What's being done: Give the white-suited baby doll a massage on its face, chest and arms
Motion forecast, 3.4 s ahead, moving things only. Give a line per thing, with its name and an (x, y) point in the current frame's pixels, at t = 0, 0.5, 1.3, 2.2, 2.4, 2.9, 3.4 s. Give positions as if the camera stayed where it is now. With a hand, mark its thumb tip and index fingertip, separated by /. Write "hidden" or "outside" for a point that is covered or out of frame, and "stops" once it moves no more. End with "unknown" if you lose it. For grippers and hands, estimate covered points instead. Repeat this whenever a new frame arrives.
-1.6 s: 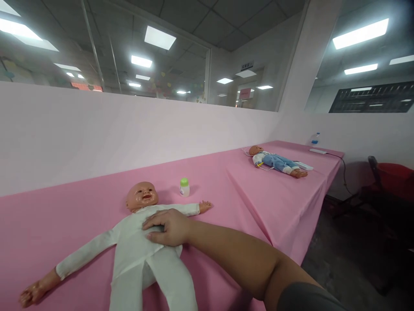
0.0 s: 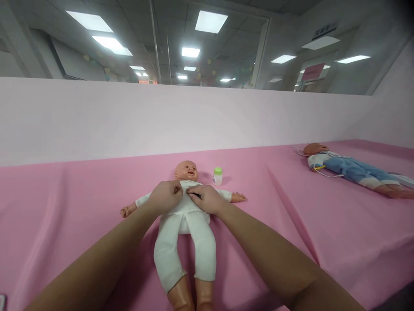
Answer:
white-suited baby doll: (185, 210) (185, 210) (185, 210) (177, 213) stops
left hand: (179, 191)/(175, 196) (172, 200)/(175, 194) (172, 199)/(174, 192) (144, 197)/(135, 198) (144, 194)/(137, 190) (136, 189)/(132, 187) (135, 190)/(134, 188)
right hand: (191, 196)/(184, 196) (197, 194)/(197, 196) (193, 195)/(191, 187) (227, 199)/(233, 194) (224, 196)/(229, 191) (229, 178)/(230, 179) (228, 176)/(225, 179)

